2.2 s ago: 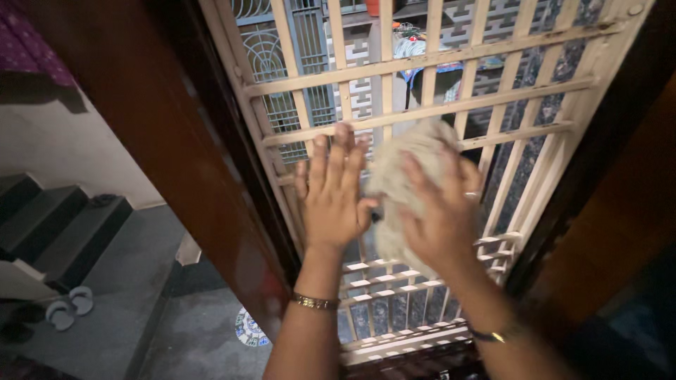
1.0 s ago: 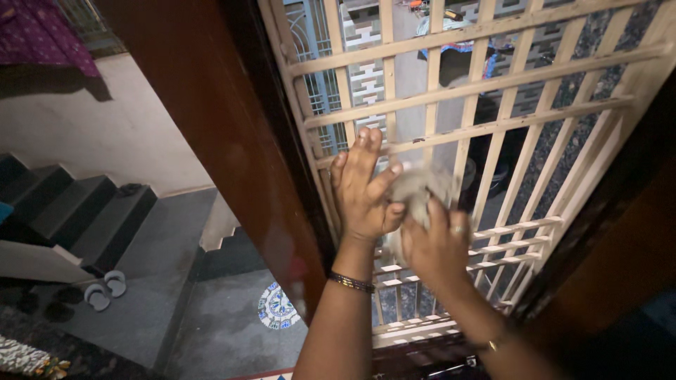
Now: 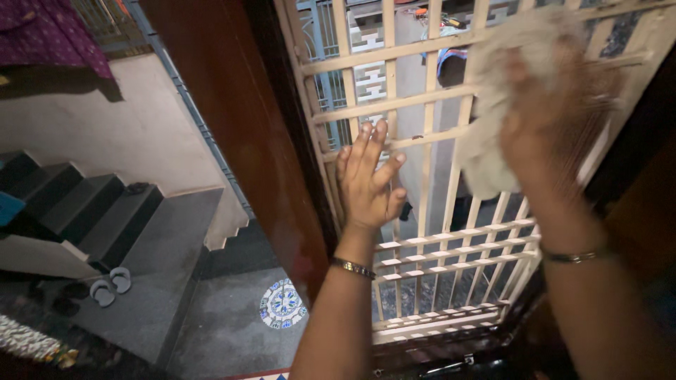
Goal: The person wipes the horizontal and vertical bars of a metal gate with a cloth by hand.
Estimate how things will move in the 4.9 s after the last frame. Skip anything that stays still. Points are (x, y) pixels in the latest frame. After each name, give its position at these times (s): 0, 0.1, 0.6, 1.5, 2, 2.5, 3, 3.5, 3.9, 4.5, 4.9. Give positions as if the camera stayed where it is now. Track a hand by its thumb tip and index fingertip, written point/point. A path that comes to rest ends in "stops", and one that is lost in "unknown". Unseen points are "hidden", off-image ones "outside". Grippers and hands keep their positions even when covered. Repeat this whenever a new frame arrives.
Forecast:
beige cleaning cloth: (507, 100) (542, 92) (442, 75) (428, 134) (463, 134) (448, 115) (431, 134) (415, 187) (416, 155) (392, 111) (389, 176)
left hand: (401, 186)/(405, 152) (410, 179)/(406, 144) (408, 97)/(378, 26) (421, 119)/(375, 57) (352, 58)/(356, 8) (401, 51)/outside (414, 121)/(422, 84) (386, 134)/(393, 96) (397, 72)/(373, 29) (389, 120)/(390, 93) (389, 200)/(391, 182)
right hand: (521, 109)/(508, 75) (550, 103)/(549, 48) (436, 112)/(412, 76) (432, 123)/(418, 67) (510, 59)/(510, 36) (434, 35)/outside (433, 110)/(434, 64) (436, 136)/(422, 109) (409, 61)/(394, 38) (415, 118)/(404, 95) (428, 194)/(408, 174)

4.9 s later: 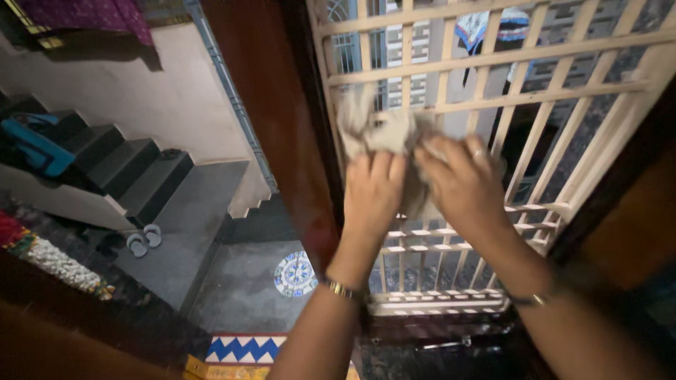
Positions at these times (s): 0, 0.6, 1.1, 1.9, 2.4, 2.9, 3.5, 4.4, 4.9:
beige cleaning cloth: (399, 148) (514, 83) (522, 92) (545, 186) (603, 81) (603, 87) (582, 99) (422, 142) (422, 215)
left hand: (398, 171)/(401, 154) (529, 16)/outside (530, 64)/(551, 32) (554, 114)/(577, 94) outside outside (601, 143)/(626, 122) (390, 167)/(399, 136) (390, 228)/(391, 205)
right hand: (436, 168)/(418, 146) (589, 16)/(581, 8) (564, 79)/(563, 27) (594, 153)/(601, 127) (672, 80)/outside (614, 89)/outside (554, 169)/(612, 139) (447, 159)/(422, 148) (420, 229)/(409, 219)

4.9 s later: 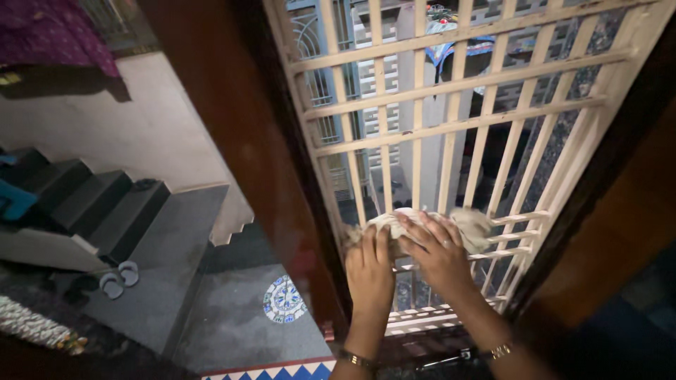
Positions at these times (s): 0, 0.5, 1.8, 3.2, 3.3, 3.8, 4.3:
beige cleaning cloth: (412, 230) (458, 163) (466, 192) (521, 213) (555, 169) (518, 232) (521, 162)
left hand: (382, 247)/(381, 223) (437, 164)/(449, 124) (480, 230)/(508, 184) (465, 165)/(482, 138) (464, 163)/(479, 137) (470, 164)/(479, 141) (468, 168)/(478, 143)
right hand: (412, 245)/(400, 235) (476, 157)/(460, 139) (491, 227)/(508, 189) (522, 182)/(559, 149) (528, 145)/(578, 106) (514, 206)/(546, 192) (488, 167)/(513, 141)

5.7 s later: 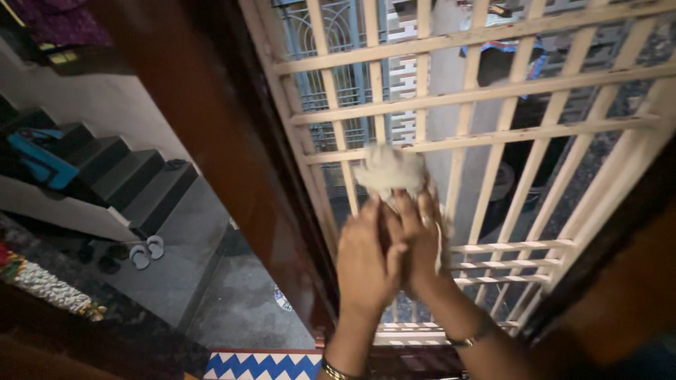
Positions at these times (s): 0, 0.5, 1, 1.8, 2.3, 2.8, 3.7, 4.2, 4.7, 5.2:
beige cleaning cloth: (396, 185) (379, 253) (341, 226) (414, 242) (422, 173) (419, 257) (464, 203) (491, 264) (519, 187) (494, 273)
left hand: (405, 240)/(371, 196) (349, 283)/(341, 235) (342, 292)/(323, 222) (362, 262)/(381, 234) (379, 197)/(399, 164) (392, 273)/(413, 247) (436, 214)/(460, 193) (476, 240)/(504, 224) (556, 190)/(607, 166) (479, 269)/(500, 245)
right hand: (383, 228)/(382, 196) (373, 273)/(370, 246) (328, 261)/(322, 226) (402, 260)/(407, 252) (427, 199)/(433, 198) (443, 281)/(433, 269) (488, 208)/(481, 197) (521, 280)/(522, 244) (520, 198)/(556, 177) (506, 286)/(499, 277)

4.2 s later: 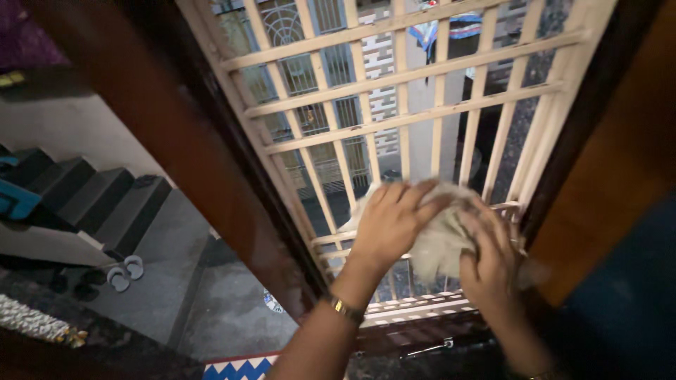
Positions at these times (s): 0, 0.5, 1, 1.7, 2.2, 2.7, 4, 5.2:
beige cleaning cloth: (441, 232) (461, 161) (450, 243) (346, 118) (363, 200) (409, 219) (471, 137) (404, 252)
left hand: (426, 213)/(448, 195) (492, 161)/(529, 133) (435, 240)/(451, 216) (310, 142)/(314, 104) (333, 235)/(345, 205) (385, 228)/(403, 191) (480, 156)/(498, 117) (366, 278)/(366, 259)
right hand: (469, 244)/(465, 212) (463, 171)/(492, 149) (463, 254)/(457, 247) (361, 129)/(348, 125) (381, 214)/(375, 215) (409, 233)/(420, 217) (474, 146)/(508, 118) (379, 258)/(368, 250)

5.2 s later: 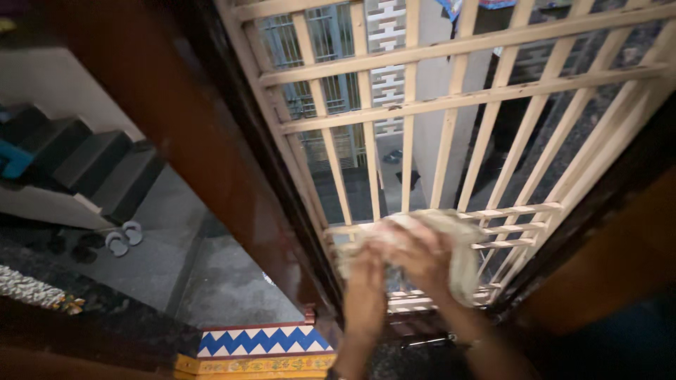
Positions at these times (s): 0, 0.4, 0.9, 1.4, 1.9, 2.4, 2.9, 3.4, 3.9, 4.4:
beige cleaning cloth: (423, 243) (488, 236) (423, 231) (377, 172) (383, 217) (428, 154) (418, 220) (477, 139) (462, 221) (558, 108)
left hand: (379, 268)/(379, 247) (480, 262)/(486, 231) (388, 266)/(401, 233) (338, 209)/(353, 174) (351, 237)/(370, 212) (401, 179)/(425, 142) (402, 240)/(421, 213) (482, 160)/(505, 120) (455, 230)/(474, 207) (602, 134)/(650, 92)
right hand: (394, 247)/(382, 239) (488, 237)/(492, 225) (425, 234)/(416, 229) (391, 183)/(368, 171) (393, 229)/(385, 212) (449, 160)/(437, 141) (456, 230)/(437, 218) (491, 159)/(511, 122) (490, 250)/(488, 215) (531, 155)/(566, 128)

